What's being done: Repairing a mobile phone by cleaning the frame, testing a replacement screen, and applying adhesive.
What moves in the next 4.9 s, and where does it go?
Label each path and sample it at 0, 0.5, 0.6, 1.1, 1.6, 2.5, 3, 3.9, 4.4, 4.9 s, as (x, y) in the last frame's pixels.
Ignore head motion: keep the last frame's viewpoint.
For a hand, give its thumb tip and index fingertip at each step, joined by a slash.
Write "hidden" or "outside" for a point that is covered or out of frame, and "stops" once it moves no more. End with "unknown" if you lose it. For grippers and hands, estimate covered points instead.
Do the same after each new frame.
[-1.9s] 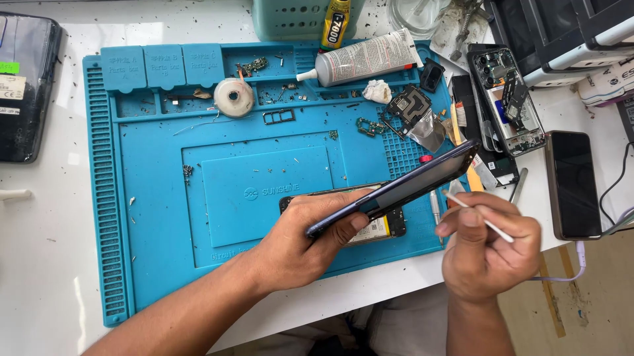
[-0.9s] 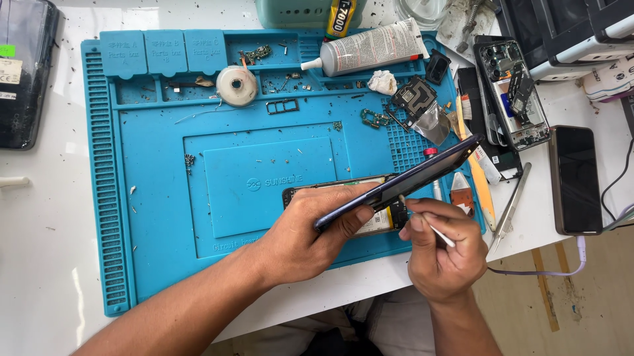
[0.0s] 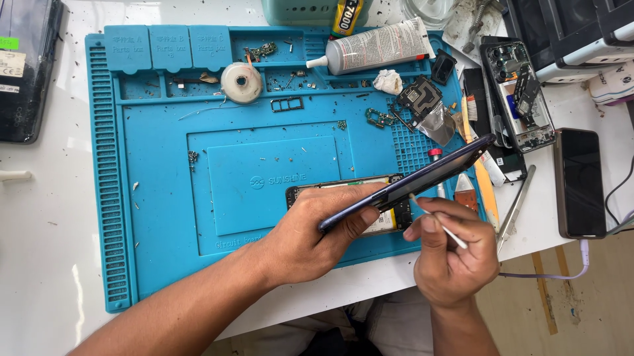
dark purple phone back cover: (410, 183) (409, 182) (408, 183) (401, 172) (395, 168) (397, 164) (394, 160) (386, 157) (370, 162) (368, 159)
white cotton swab: (439, 222) (419, 230) (407, 234) (378, 252) (360, 264) (357, 256) (364, 243) (419, 238) (416, 353) (407, 351)
left hand: (376, 213)/(396, 184) (373, 212)/(395, 186) (373, 214)/(393, 187) (367, 203)/(385, 180) (358, 193)/(362, 209) (338, 191)/(379, 173) (332, 188)/(374, 178) (338, 181)/(374, 166) (331, 182)/(348, 146) (330, 176)/(349, 147)
right hand: (430, 219)/(442, 224) (409, 227)/(419, 232) (397, 232)/(406, 234) (368, 241)/(376, 246) (349, 260)/(356, 259) (348, 259)/(351, 257) (361, 246)/(363, 246) (417, 247)/(404, 246) outside/(407, 352) (410, 352)/(405, 355)

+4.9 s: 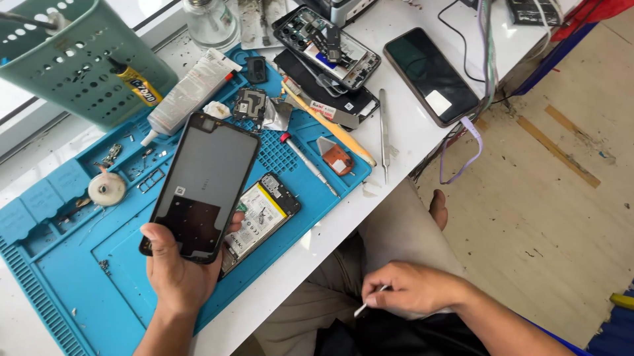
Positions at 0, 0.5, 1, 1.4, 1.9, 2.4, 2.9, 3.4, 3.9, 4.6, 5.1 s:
dark purple phone back cover: (203, 188) (203, 191) (200, 188) (209, 185) (209, 196) (216, 218) (235, 236) (259, 237) (309, 307) (325, 244) (332, 237)
opened phone body with battery: (254, 222) (254, 222) (254, 222) (254, 222) (254, 222) (254, 222) (254, 222) (254, 222) (254, 222) (240, 224) (242, 224)
left hand: (149, 229)/(198, 184) (149, 229)/(193, 186) (151, 209)/(186, 177) (156, 206)/(200, 173) (196, 235)/(214, 217) (193, 247)/(207, 235) (197, 255)/(210, 250) (207, 260)/(224, 249) (255, 320)/(283, 309) (242, 278)/(205, 203) (238, 273)/(203, 218)
right hand: (369, 302)/(371, 305) (492, 219)/(488, 222) (469, 141)/(477, 151) (416, 216)/(421, 219) (446, 196)/(445, 190) (524, 166)/(508, 170) (341, 225)/(330, 194) (338, 230)/(318, 209) (351, 283)/(304, 304) (357, 292)/(308, 251) (363, 281)/(317, 240)

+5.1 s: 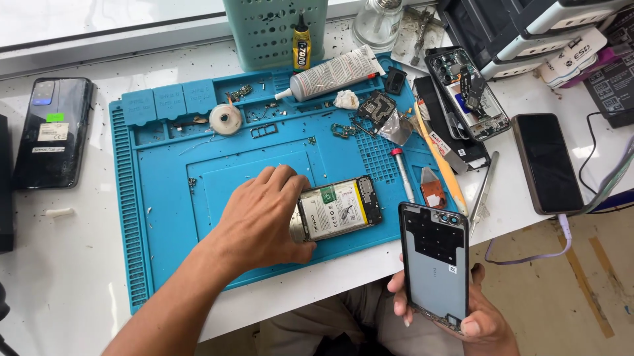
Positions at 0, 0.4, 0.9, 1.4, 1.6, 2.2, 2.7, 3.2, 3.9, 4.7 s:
dark purple phone back cover: (435, 265) (434, 266) (437, 265) (453, 241) (385, 199) (296, 189) (305, 191) (307, 186) (290, 195) (285, 194)
opened phone body with battery: (332, 210) (329, 195) (313, 187) (317, 189) (311, 189) (280, 200) (268, 167) (275, 196) hidden hidden
left hand: (312, 251)/(305, 187) (314, 233)/(309, 155) (309, 221)/(275, 126) (318, 237)/(311, 144) (295, 231)/(311, 145) (235, 178)/(298, 142) (248, 182)/(321, 169) (237, 173)/(319, 162) (263, 183)/(306, 158) (261, 178)/(300, 156)
right hand: (466, 322)/(408, 260) (466, 324)/(405, 260) (474, 326)/(406, 258) (456, 316)/(418, 229) (367, 265)/(400, 188) (300, 255)/(330, 183) (307, 259)/(339, 192) (304, 252)/(336, 188) (295, 257)/(326, 193) (292, 256)/(325, 192)

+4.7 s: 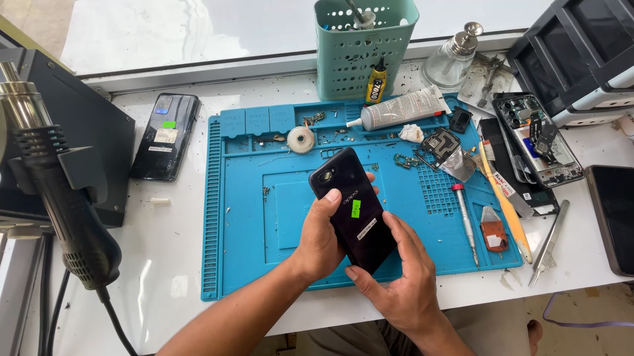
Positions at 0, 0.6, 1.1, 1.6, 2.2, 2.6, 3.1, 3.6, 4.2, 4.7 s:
dark purple phone back cover: (353, 210) (342, 203) (347, 202) (350, 204) (351, 209) (358, 206) (357, 212) (367, 208) (363, 214) (365, 216)
left hand: (336, 193)/(368, 178) (315, 182)/(348, 157) (313, 178)/(348, 154) (319, 180)/(354, 158) (317, 177)/(360, 169) (330, 173)/(350, 186) (337, 172)/(356, 190) (352, 185)/(364, 195) (371, 196)/(370, 191) (373, 197)/(372, 192)
right hand: (352, 268)/(388, 214) (372, 265)/(410, 210) (381, 252)/(380, 224) (364, 260)/(357, 257) (363, 269)/(354, 262) (360, 266)/(348, 266) (342, 272)/(337, 285) (356, 265)/(342, 296) (359, 270)/(342, 291) (360, 269)/(343, 270)

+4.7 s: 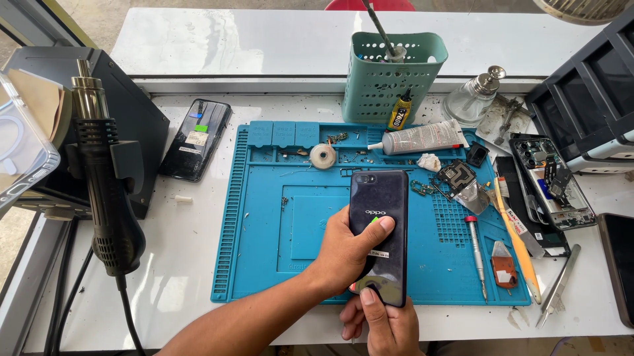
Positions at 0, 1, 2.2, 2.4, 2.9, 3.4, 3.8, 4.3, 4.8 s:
dark purple phone back cover: (379, 237) (381, 238) (389, 253) (387, 250) (390, 258) (387, 251) (364, 221) (372, 234) (386, 242)
left hand: (391, 220)/(389, 215) (395, 227)/(389, 220) (402, 251)/(396, 241) (400, 247)/(387, 240) (406, 260)/(393, 249) (402, 248)/(398, 237) (393, 202)/(376, 209) (391, 209)/(388, 225) (406, 236)/(397, 230)
right hand: (369, 290)/(351, 289) (379, 295)/(349, 316) (397, 290)/(380, 317) (396, 278)/(395, 297) (401, 284)/(402, 312) (413, 253)/(400, 266) (387, 204)/(392, 235) (388, 217)/(394, 250) (429, 190)/(431, 224)

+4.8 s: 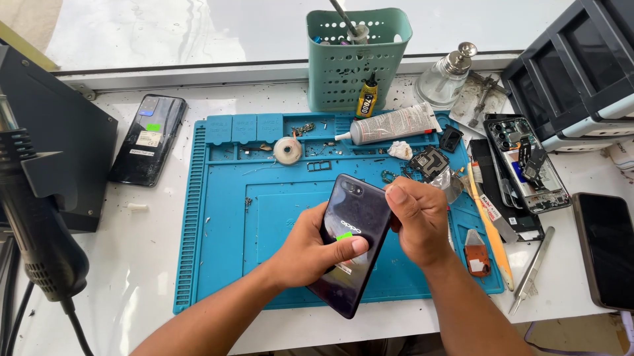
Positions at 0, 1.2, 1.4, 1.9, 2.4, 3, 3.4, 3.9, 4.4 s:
dark purple phone back cover: (349, 244) (337, 236) (336, 235) (330, 236) (338, 234) (337, 237) (335, 237) (340, 235) (344, 240)
left hand: (367, 239)/(358, 232) (340, 205)/(356, 239) (339, 204)/(357, 238) (333, 207)/(362, 256) (358, 210)/(357, 219) (341, 210)/(352, 241) (338, 208)/(355, 258) (360, 211)/(361, 223) (366, 224)/(355, 223)
right hand: (393, 185)/(396, 221) (363, 197)/(364, 228) (361, 198)/(363, 226) (356, 201)/(363, 222) (355, 209)/(372, 249) (347, 223)/(357, 255) (341, 227)/(352, 251) (357, 220)/(366, 251) (382, 190)/(378, 231)

